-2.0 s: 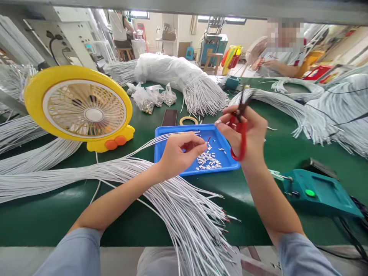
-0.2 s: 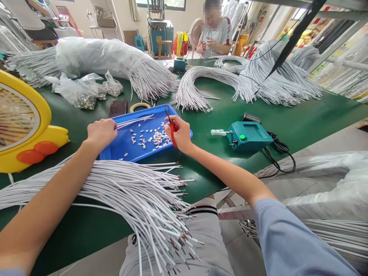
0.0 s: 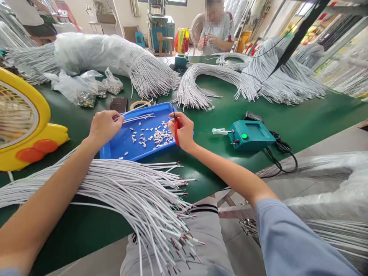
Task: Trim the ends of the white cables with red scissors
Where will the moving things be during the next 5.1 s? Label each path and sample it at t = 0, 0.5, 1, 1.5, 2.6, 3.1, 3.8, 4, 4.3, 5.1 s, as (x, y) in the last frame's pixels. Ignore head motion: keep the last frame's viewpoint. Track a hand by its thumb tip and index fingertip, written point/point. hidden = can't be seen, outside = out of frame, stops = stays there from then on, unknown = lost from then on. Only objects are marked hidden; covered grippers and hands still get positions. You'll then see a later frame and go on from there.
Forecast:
red scissors: (175, 127) (182, 118) (172, 126) (174, 122) (170, 125) (168, 126) (167, 130) (166, 129) (165, 129) (163, 131)
white cable: (128, 120) (169, 162) (149, 140) (150, 140) (150, 142) (149, 146) (146, 140) (146, 137) (143, 138) (145, 140)
left hand: (127, 118)/(124, 122) (173, 156)/(174, 159) (158, 131)/(157, 134) (157, 132)/(159, 136) (159, 136)/(156, 137) (160, 136)/(155, 138) (152, 127)/(155, 130) (150, 127)/(154, 128) (150, 125)/(151, 129) (152, 129)/(153, 132)
right hand: (169, 122)/(169, 117) (173, 115)/(176, 111) (160, 128)/(160, 119) (160, 126)/(162, 116) (157, 129)/(159, 119) (156, 132)/(157, 123) (158, 129)/(157, 124) (162, 129)/(156, 123) (165, 131)/(155, 123) (161, 133)/(154, 125)

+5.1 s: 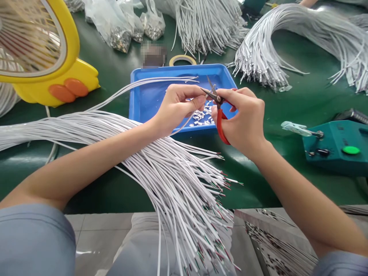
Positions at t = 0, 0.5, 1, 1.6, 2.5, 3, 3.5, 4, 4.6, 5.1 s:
red scissors: (219, 107) (220, 107) (219, 107) (219, 107) (219, 107) (235, 104) (257, 93) (250, 94) (245, 96) (245, 95)
white cable: (192, 115) (193, 115) (194, 116) (194, 116) (204, 99) (194, 105) (203, 120) (205, 121) (208, 103) (202, 126)
left hand: (207, 99)/(210, 105) (209, 99)/(211, 106) (215, 98)/(209, 108) (217, 100)/(212, 107) (208, 100)/(213, 105) (203, 88)/(206, 92) (215, 113)/(218, 119) (223, 115)/(217, 121) (228, 109)/(209, 113) (220, 118)/(217, 121)
right hand: (214, 109)/(208, 94) (213, 109)/(208, 97) (216, 106)/(210, 95) (217, 110)/(209, 94) (216, 109)/(209, 95) (222, 101)/(221, 92) (222, 100)/(229, 82) (216, 112)/(224, 87) (214, 111)/(220, 92) (226, 95)/(233, 84)

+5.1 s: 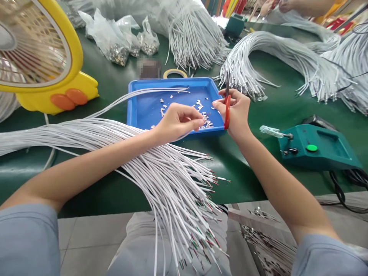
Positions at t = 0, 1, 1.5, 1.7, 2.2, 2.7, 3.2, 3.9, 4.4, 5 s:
red scissors: (228, 103) (232, 102) (233, 102) (233, 102) (232, 102) (235, 102) (233, 103) (230, 105) (230, 104) (220, 110)
white cable: (193, 130) (213, 134) (218, 146) (221, 155) (221, 161) (202, 150) hidden hidden hidden hidden
white cable: hidden hidden hidden hidden hidden hidden (156, 89) (199, 120) (199, 115) (198, 114)
left hand: (207, 123)/(205, 125) (215, 134)/(211, 144) (217, 150)/(210, 156) (219, 158)/(218, 163) (220, 164)/(222, 166) (205, 143)/(197, 144) (146, 89)/(145, 91) (208, 125)/(201, 126) (209, 123)/(200, 121) (207, 117)/(199, 120)
right hand: (213, 103)/(218, 94) (217, 98)/(222, 92) (218, 95)/(222, 93) (218, 97)/(222, 93) (218, 100)/(222, 93) (218, 97)/(224, 92) (218, 99)/(223, 92) (212, 103)/(219, 96) (206, 107)/(216, 98) (200, 114)/(207, 102)

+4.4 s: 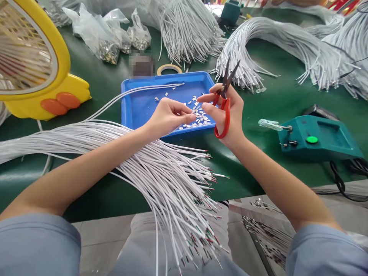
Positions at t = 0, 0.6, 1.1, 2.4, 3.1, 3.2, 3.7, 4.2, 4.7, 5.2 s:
red scissors: (224, 101) (214, 108) (220, 105) (217, 103) (213, 109) (212, 109) (216, 107) (204, 111) (201, 114) (202, 115)
white cable: (193, 114) (192, 114) (190, 113) (193, 112) (193, 115) (193, 115) (191, 104) (186, 99) (187, 104) (188, 104)
left hand: (203, 122)/(194, 120) (201, 116)/(194, 120) (194, 113)/(196, 121) (196, 115)/(194, 122) (198, 122)/(190, 118) (198, 122)/(190, 119) (197, 109)/(189, 111) (187, 102)/(188, 108) (187, 105)/(192, 109) (189, 104)/(190, 111)
right hand: (200, 106)/(209, 95) (194, 113)/(200, 100) (196, 108)/(206, 97) (194, 111)/(204, 99) (190, 112)/(201, 102) (190, 113)/(201, 103) (197, 113)/(202, 100) (198, 112)/(193, 100) (196, 115)/(190, 104) (196, 117)/(188, 107)

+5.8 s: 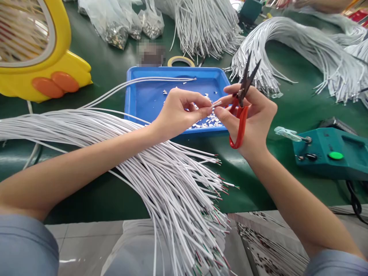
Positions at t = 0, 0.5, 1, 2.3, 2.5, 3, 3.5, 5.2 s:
red scissors: (241, 106) (242, 105) (237, 106) (250, 101) (241, 100) (248, 106) (270, 92) (253, 111)
white cable: (212, 107) (212, 111) (209, 106) (211, 102) (211, 99) (211, 102) (226, 143) hidden
left hand: (214, 110)/(214, 113) (213, 115)/(210, 115) (215, 110)/(207, 111) (209, 107)/(210, 110) (206, 105)/(210, 109) (209, 105)/(212, 113) (219, 143)/(218, 150) (255, 120)/(241, 124)
right hand: (217, 108)/(223, 92) (216, 109)/(221, 97) (210, 114)/(217, 102) (224, 102)/(235, 86) (225, 98)/(232, 90) (218, 106)/(230, 93) (237, 89)/(251, 77) (214, 89)/(232, 81)

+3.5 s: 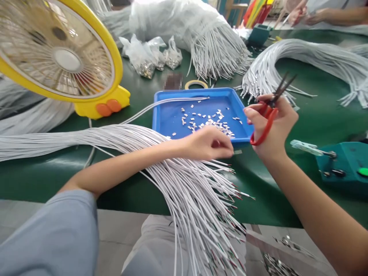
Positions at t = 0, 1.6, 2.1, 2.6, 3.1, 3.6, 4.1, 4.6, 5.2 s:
red scissors: (270, 111) (254, 127) (259, 125) (261, 126) (248, 127) (237, 127) (229, 131) (228, 131) (237, 126)
white cable: hidden (239, 125) (226, 127) (226, 130) (221, 126) (213, 122) (219, 116) (218, 117) (217, 113)
left hand: (229, 152)/(228, 158) (253, 134)/(245, 137) (233, 132)/(228, 134) (232, 135)/(227, 138) (229, 129)/(224, 131) (225, 113)/(225, 116) (231, 119)/(225, 123) (225, 122)/(224, 123) (219, 112)/(217, 116)
right hand: (242, 109)/(252, 100) (222, 111)/(236, 104) (234, 122)/(244, 110) (235, 122)/(242, 112) (226, 124)/(235, 114) (225, 125)/(223, 114) (220, 128)/(216, 119) (219, 130)/(215, 123) (223, 122)/(222, 115)

